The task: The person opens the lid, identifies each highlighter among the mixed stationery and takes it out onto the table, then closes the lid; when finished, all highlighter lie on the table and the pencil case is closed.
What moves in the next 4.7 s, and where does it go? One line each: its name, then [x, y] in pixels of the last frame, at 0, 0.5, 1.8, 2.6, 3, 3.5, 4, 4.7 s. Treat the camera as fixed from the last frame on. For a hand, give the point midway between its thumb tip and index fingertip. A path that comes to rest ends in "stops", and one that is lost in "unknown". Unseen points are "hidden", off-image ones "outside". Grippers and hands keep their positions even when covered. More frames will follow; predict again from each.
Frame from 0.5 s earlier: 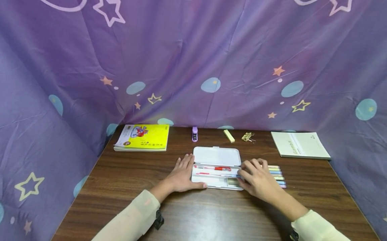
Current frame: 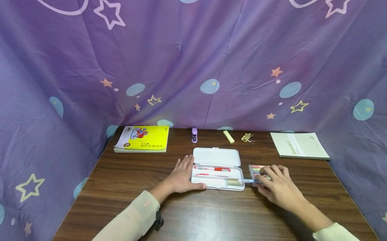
light blue highlighter: [253, 181] [266, 187] [268, 189] [270, 193] stops
right hand: [260, 180] [274, 188] [276, 189] [244, 161] [235, 149] [238, 147] [245, 152] unknown

